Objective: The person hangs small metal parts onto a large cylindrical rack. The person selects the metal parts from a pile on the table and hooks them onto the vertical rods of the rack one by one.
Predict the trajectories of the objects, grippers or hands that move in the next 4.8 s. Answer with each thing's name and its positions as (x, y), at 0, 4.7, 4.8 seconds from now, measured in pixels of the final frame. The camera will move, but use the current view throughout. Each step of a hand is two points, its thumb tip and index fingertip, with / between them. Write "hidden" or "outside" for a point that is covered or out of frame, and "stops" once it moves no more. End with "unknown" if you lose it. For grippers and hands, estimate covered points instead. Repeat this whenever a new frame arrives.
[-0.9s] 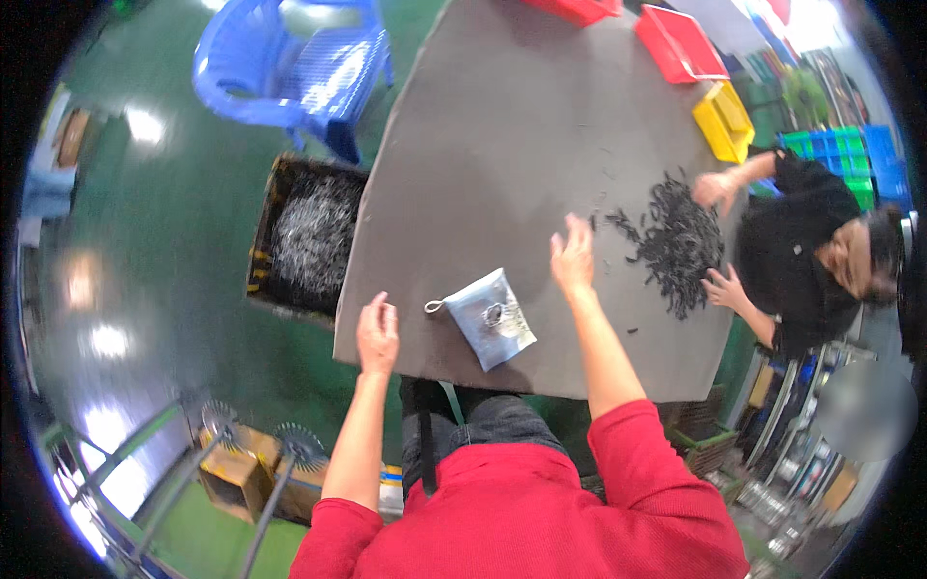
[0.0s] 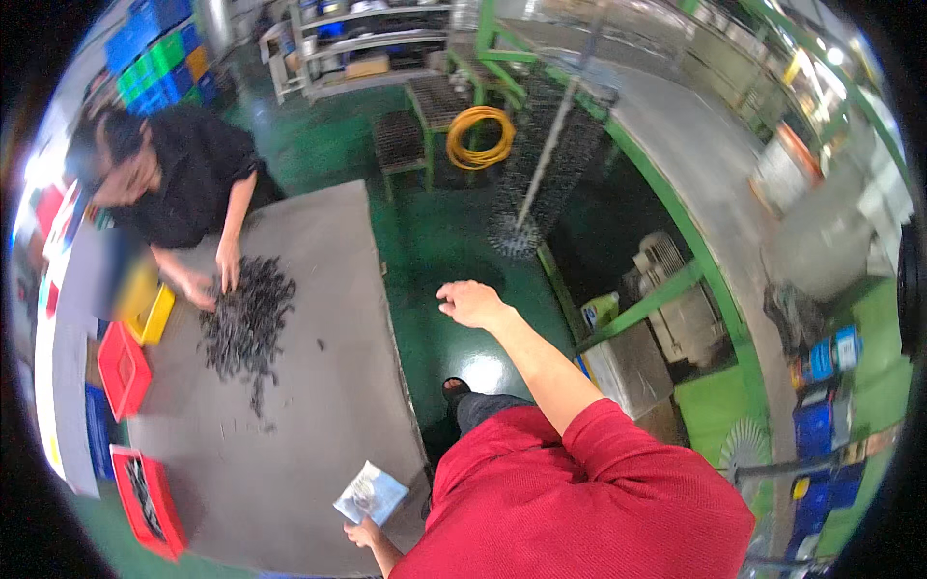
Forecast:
tall cylindrical hanging rack: (550, 148) outside outside

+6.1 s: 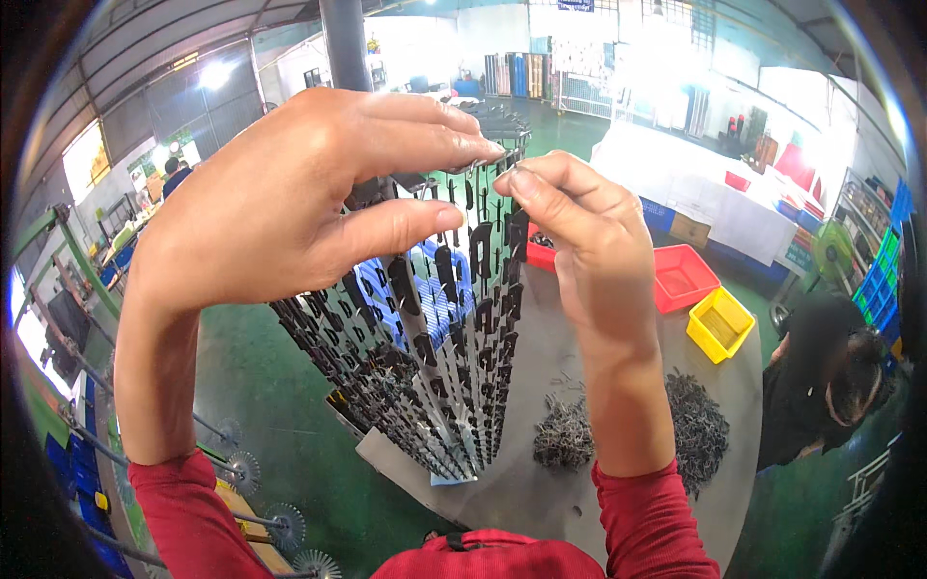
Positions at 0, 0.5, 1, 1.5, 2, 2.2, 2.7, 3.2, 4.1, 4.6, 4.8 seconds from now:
tall cylindrical hanging rack: (414, 311) (442, 311) (414, 326) (397, 306) (401, 307) (402, 307) (409, 311) (415, 300) (410, 306) (409, 291) (409, 296)
chain of black metal parts: (510, 304) (535, 307) (543, 355) (514, 451) hidden hidden hidden hidden hidden hidden hidden
chain of black metal parts: hidden hidden hidden hidden (485, 310) (517, 310) (534, 395) hidden hidden hidden hidden
chain of black metal parts: hidden hidden hidden hidden hidden hidden hidden (495, 300) (539, 328) hidden hidden
left hand: (435, 232)/(479, 153) (457, 214)/(496, 145) (414, 190)/(447, 102) (401, 264)/(445, 116) (416, 240)/(454, 151) (421, 233)/(459, 146) (440, 227)/(468, 132) (421, 253)/(458, 150) (434, 201)/(482, 126) (410, 240)/(462, 122) (420, 246)/(473, 147)
right hand: (516, 175)/(498, 183) (577, 177)/(539, 188) (584, 244)/(566, 238) (532, 203)/(519, 189) (480, 178)/(459, 181) (524, 168)/(504, 168) (568, 273)/(564, 265) (494, 183)/(473, 179) (574, 187)/(559, 187) (556, 241)/(543, 217) (511, 183)/(488, 174)

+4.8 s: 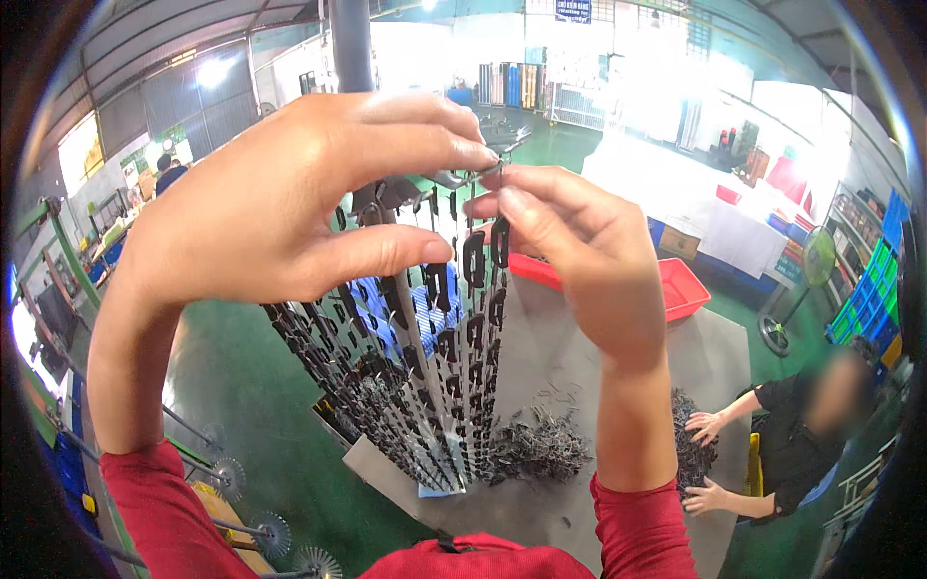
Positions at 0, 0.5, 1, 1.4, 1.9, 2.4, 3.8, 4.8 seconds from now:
tall cylindrical hanging rack: (406, 318) (407, 336) (403, 331) (405, 338) (407, 331) (423, 327) (417, 333) (425, 324)
chain of black metal parts: (495, 318) (514, 335) (557, 354) hidden hidden hidden hidden hidden
chain of black metal parts: hidden hidden hidden (501, 328) (506, 330) (530, 329) hidden hidden
chain of black metal parts: hidden hidden hidden hidden hidden (507, 331) (560, 375) hidden
left hand: (418, 266)/(477, 161) (427, 267)/(487, 170) (443, 232)/(491, 139) (424, 279)/(481, 143) (436, 282)/(483, 167) (464, 268)/(513, 160) (469, 230)/(506, 144) (445, 265)/(522, 173)
right hand: (513, 200)/(489, 189) (521, 195)/(501, 197) (588, 240)/(571, 240) (555, 265)/(542, 235) (504, 198)/(478, 201) (542, 192)/(522, 187) (566, 323)/(559, 305) (542, 197)/(518, 193)

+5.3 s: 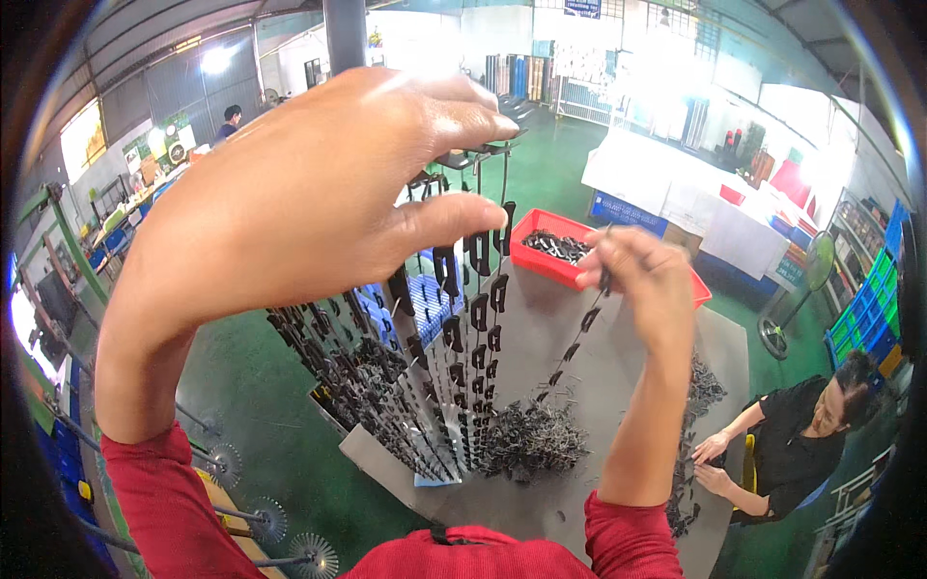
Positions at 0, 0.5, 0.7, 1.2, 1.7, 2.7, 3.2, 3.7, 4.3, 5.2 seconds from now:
tall cylindrical hanging rack: (404, 311) (407, 317) (408, 315) (414, 312) (398, 313) (430, 296) (393, 311) (393, 304) (406, 301) (415, 323)
chain of black metal parts: (497, 304) (501, 304) (498, 304) (528, 317) (562, 372) hidden hidden hidden hidden hidden
chain of black metal parts: hidden hidden hidden (501, 323) (492, 303) (525, 308) (556, 367) hidden hidden hidden
chain of black metal parts: hidden hidden hidden hidden hidden (505, 314) (483, 304) (497, 305) (567, 333) hidden
chain of black metal parts: hidden hidden hidden hidden hidden hidden hidden (473, 315) (496, 290) (518, 325)
left hand: (456, 215)/(486, 130) (425, 265)/(482, 140) (417, 262)/(482, 149) (446, 269)/(505, 154) (440, 222)/(473, 122) (451, 264)/(479, 144) (419, 235)/(473, 126) (416, 250)/(488, 148) (452, 209)/(498, 118) (444, 242)/(494, 153)
right hand: (596, 250)/(587, 244) (536, 218)/(521, 188) (501, 191)/(482, 177) (558, 182)/(535, 178) (573, 305)/(571, 293) (529, 175)/(508, 174) (580, 271)/(569, 254) (508, 177)/(485, 177) (604, 213)/(591, 213) (540, 178)/(520, 180)

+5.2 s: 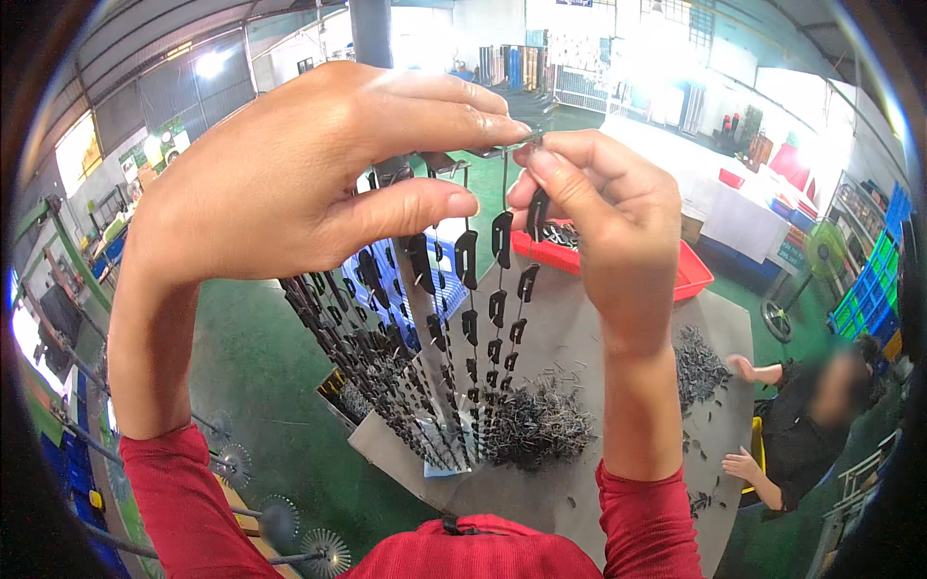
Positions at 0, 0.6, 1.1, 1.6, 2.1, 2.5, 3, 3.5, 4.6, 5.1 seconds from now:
tall cylindrical hanging rack: (419, 301) (417, 307) (391, 327) (387, 339) (418, 347) (408, 333) (432, 334) (412, 320) (399, 307) (413, 312)
chain of black metal parts: (523, 301) (579, 323) hidden hidden hidden hidden hidden hidden hidden hidden
chain of black metal parts: (497, 308) (505, 295) (499, 313) (515, 333) (588, 355) hidden hidden hidden hidden hidden
chain of black metal parts: hidden hidden (479, 330) (486, 346) (530, 346) (524, 329) (532, 327) (583, 337) hidden hidden
chain of black metal parts: hidden hidden hidden hidden (503, 359) (501, 338) (518, 337) (501, 313) (567, 322) hidden
chain of black metal parts: hidden hidden hidden hidden hidden hidden hidden (478, 318) (488, 300) (513, 311)
left hand: (445, 218)/(491, 129) (467, 176)/(500, 101) (420, 275)/(487, 127) (399, 235)/(482, 135) (468, 211)/(559, 111) (447, 258)/(520, 98) (459, 258)/(509, 136) (437, 187)/(481, 100) (445, 204)/(480, 105) (433, 259)/(493, 138)
right hand: (538, 153)/(519, 156) (623, 200)/(609, 193) (527, 187)/(511, 163) (535, 157)/(513, 161) (655, 187)/(629, 181) (596, 238)/(584, 214) (538, 178)/(516, 187) (633, 191)/(616, 185) (620, 170)/(599, 170) (552, 190)/(529, 173)

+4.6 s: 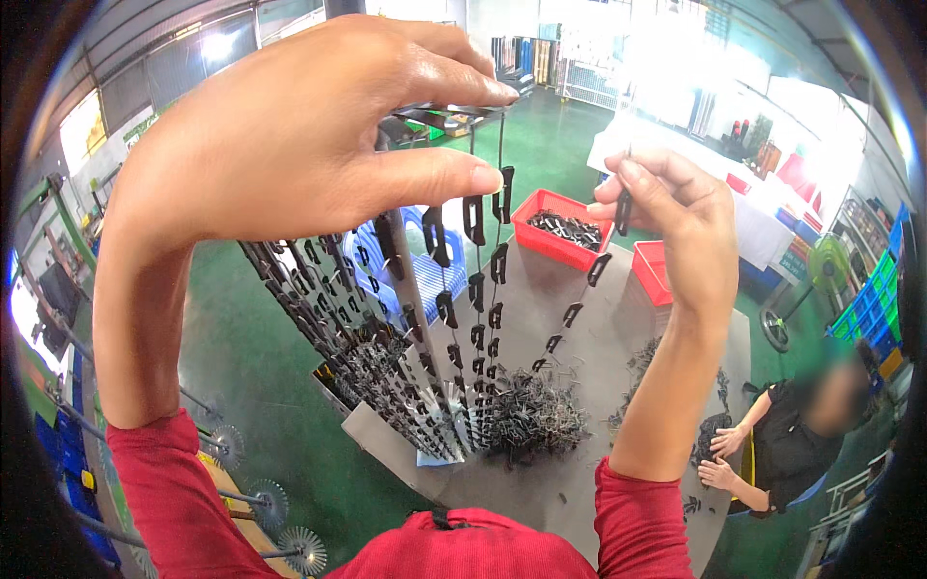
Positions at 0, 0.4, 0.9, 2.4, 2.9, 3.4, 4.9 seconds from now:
tall cylindrical hanging rack: (407, 289) (421, 295) (437, 302) (422, 290) (413, 286) (430, 284) (453, 309)
chain of black metal parts: (497, 287) (519, 299) (574, 330) hidden hidden hidden hidden
chain of black metal parts: hidden hidden hidden (521, 297) (585, 315) hidden hidden
chain of black metal parts: hidden hidden hidden (499, 305) (503, 288) (524, 292) hidden
left hand: (459, 187)/(498, 91) (444, 242)/(509, 125) (475, 214)/(518, 115) (433, 217)/(507, 117) (447, 201)/(489, 90) (449, 213)/(501, 111) (460, 306)/(519, 171)
right hand: (632, 166)/(612, 164) (565, 181)/(543, 163) (621, 188)/(604, 187) (544, 156)/(518, 159) (617, 192)/(611, 177) (537, 149)/(512, 156) (545, 207)/(519, 204)

